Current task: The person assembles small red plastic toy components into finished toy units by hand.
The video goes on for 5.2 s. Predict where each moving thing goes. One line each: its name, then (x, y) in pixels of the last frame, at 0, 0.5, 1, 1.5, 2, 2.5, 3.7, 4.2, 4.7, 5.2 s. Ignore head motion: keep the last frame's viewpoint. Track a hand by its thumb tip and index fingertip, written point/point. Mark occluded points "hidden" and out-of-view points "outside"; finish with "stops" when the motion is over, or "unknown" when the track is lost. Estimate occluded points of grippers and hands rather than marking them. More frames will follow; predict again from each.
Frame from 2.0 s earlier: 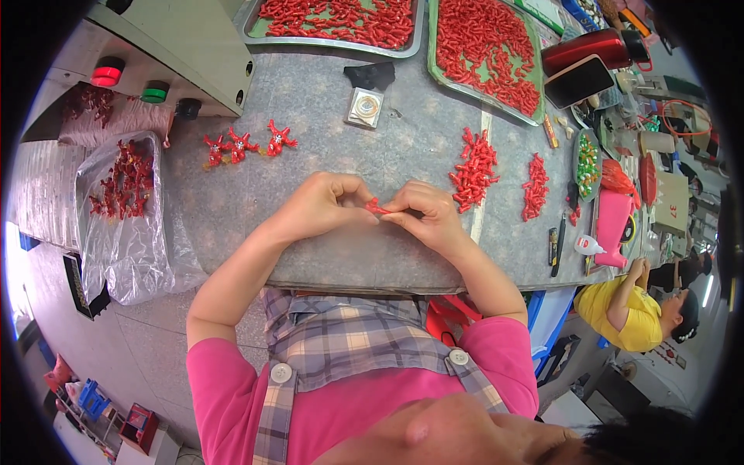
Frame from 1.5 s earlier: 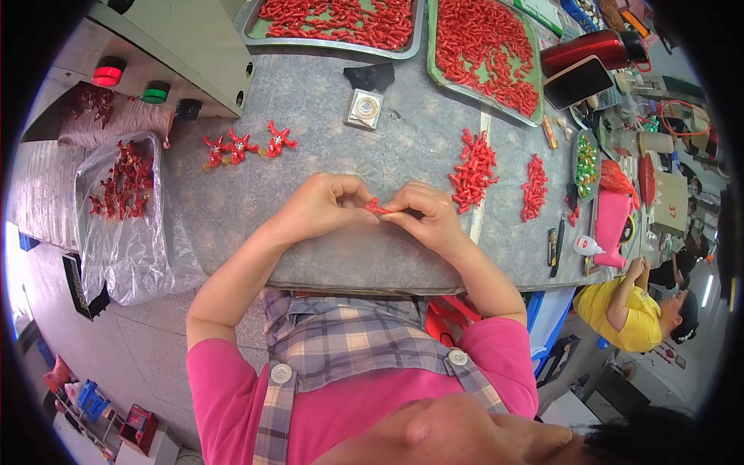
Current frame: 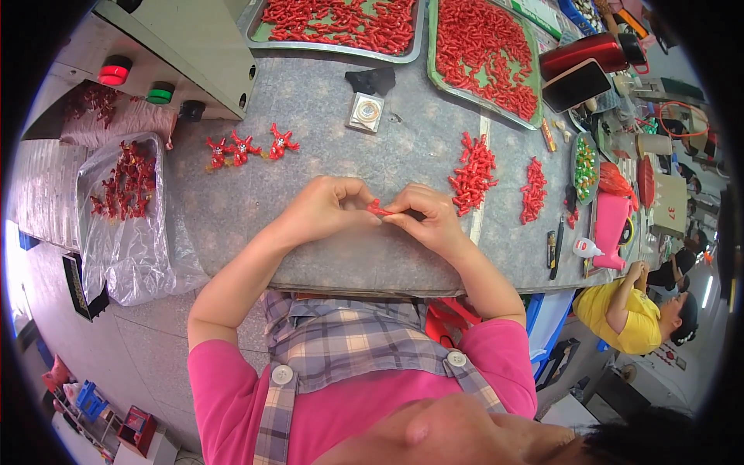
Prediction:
red toy figure body: (373, 207) (373, 207) (373, 207) (372, 207) (374, 204) (389, 215) (367, 191) (372, 183) (369, 176) (363, 173)
red toy leg piece: hidden hidden (385, 212) (384, 212) (385, 209) (393, 208) (353, 184) (359, 173) (355, 169) (351, 162)
small red toy arm piece: hidden hidden hidden hidden hidden hidden hidden (533, 187) (387, 181) (387, 191)
left hand: (376, 220)/(371, 212) (376, 219)/(371, 212) (377, 220)/(370, 211) (377, 219)/(371, 212) (377, 217)/(373, 208) (385, 220)/(398, 217) (373, 205)/(366, 195) (377, 195)/(377, 182) (377, 189)/(377, 176) (370, 181)/(375, 184)

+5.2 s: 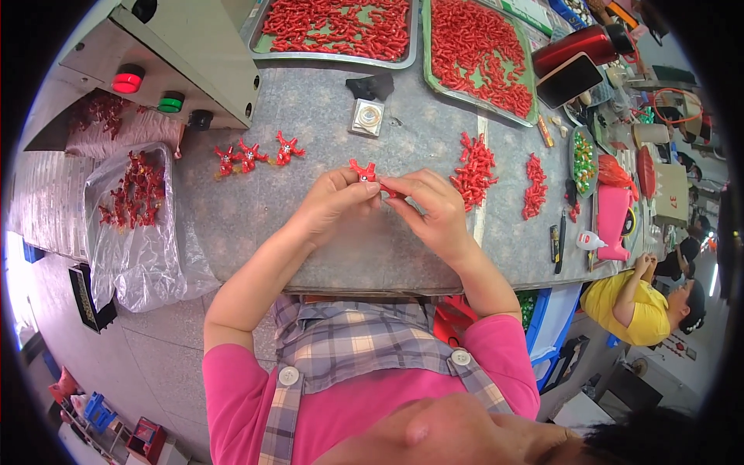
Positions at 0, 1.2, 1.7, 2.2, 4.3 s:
red toy figure body: (366, 176) (358, 158) (373, 177) (372, 184) (374, 193)
small red toy arm piece: (391, 192) (395, 131) (398, 178) (392, 185) (393, 201)
left hand: (373, 183)/(378, 187) (363, 168)/(366, 153) (375, 185)/(377, 165) (373, 192)/(375, 170) (373, 200)/(376, 185)
right hand: (392, 200)/(386, 178) (401, 140)/(400, 130) (397, 187)/(399, 176) (392, 194)/(395, 183) (392, 204)/(392, 193)

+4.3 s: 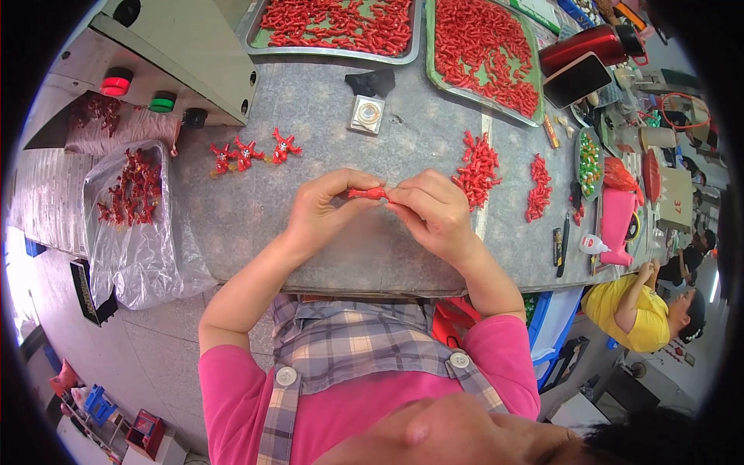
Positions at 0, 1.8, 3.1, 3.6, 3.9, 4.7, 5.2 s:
red toy figure body: (373, 193) hidden (379, 201) (378, 194) (376, 188) (267, 140) (267, 140)
right hand: (391, 205)/(391, 193) (391, 204)/(392, 194) (394, 216)/(393, 209) (392, 207)/(397, 195) (399, 198)/(403, 180) (384, 192)/(385, 184) (484, 153)/(487, 149)

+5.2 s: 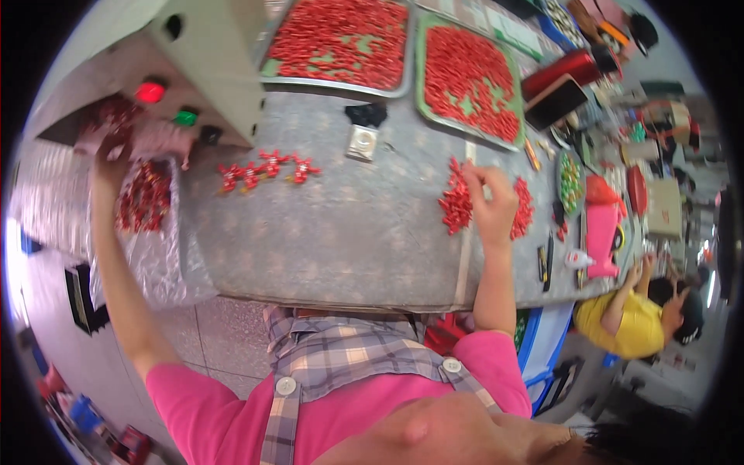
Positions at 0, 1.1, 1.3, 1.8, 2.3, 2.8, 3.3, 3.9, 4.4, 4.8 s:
red toy figure body: hidden (374, 199) (370, 200) (371, 201) (372, 202) (363, 201) (354, 189) (367, 197) (355, 181) (300, 148)
red toy leg piece: hidden (402, 198) (393, 201) (389, 201) (386, 201) (385, 204) (396, 206) (401, 203) (399, 179) (360, 141)
left hand: (125, 146)/(124, 135) (378, 205)/(383, 192) (380, 210)/(382, 201) (376, 209)/(375, 201) (382, 211)/(385, 199) (375, 207)/(377, 203) (370, 199)/(370, 195) (380, 210)/(381, 170) (361, 188)/(370, 175) (293, 143)/(302, 130)
right hand: (462, 175)/(464, 171) (411, 185)/(402, 178) (401, 193)/(394, 188) (391, 201)/(389, 195) (394, 201)/(394, 196) (387, 210)/(388, 198) (394, 212)/(397, 202) (397, 210)/(399, 201) (397, 184)/(401, 176) (366, 142)/(368, 136)

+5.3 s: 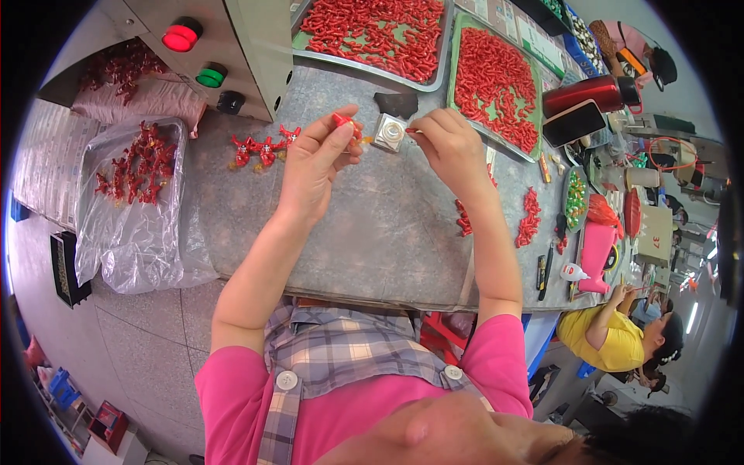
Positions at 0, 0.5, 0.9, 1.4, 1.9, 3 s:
red toy figure body: (349, 128) (403, 185) (405, 193) (404, 200) (405, 208) (402, 210)
red toy leg piece: (413, 133) (428, 194) (421, 198) (416, 207) (419, 215) (414, 215)
left hand: (349, 125)/(355, 112) (402, 189)/(405, 178) (403, 198)/(406, 187) (400, 206)/(405, 194) (401, 216)/(406, 202) (400, 216)/(401, 208)
right hand: (417, 136)/(419, 130) (428, 199)/(437, 190) (421, 204)/(429, 194) (432, 218)/(430, 206) (420, 221)/(428, 211) (416, 218)/(420, 212)

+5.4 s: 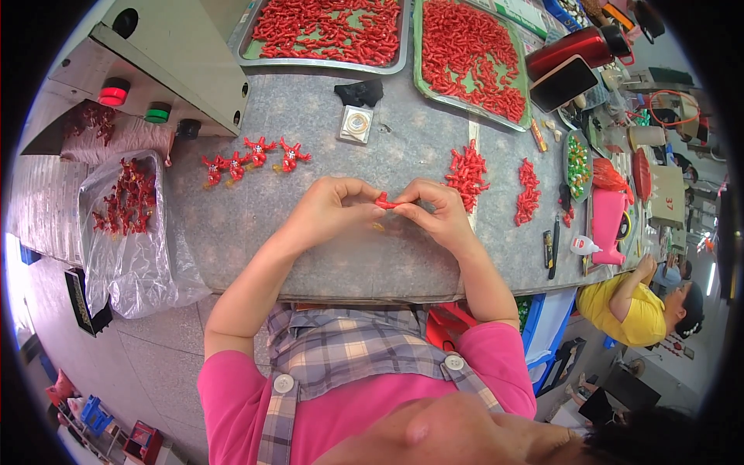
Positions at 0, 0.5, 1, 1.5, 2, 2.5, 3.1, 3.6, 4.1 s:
red toy figure body: (381, 202) (381, 202) (381, 202) (382, 202) (370, 197) (360, 176) (371, 188) (380, 193) (383, 197)
red toy leg piece: hidden (394, 205) (394, 205) (393, 204) (379, 205) (347, 172) (358, 179) (364, 182) (366, 185)
small red toy arm piece: hidden hidden hidden hidden hidden hidden (524, 171) (412, 184) (398, 192)

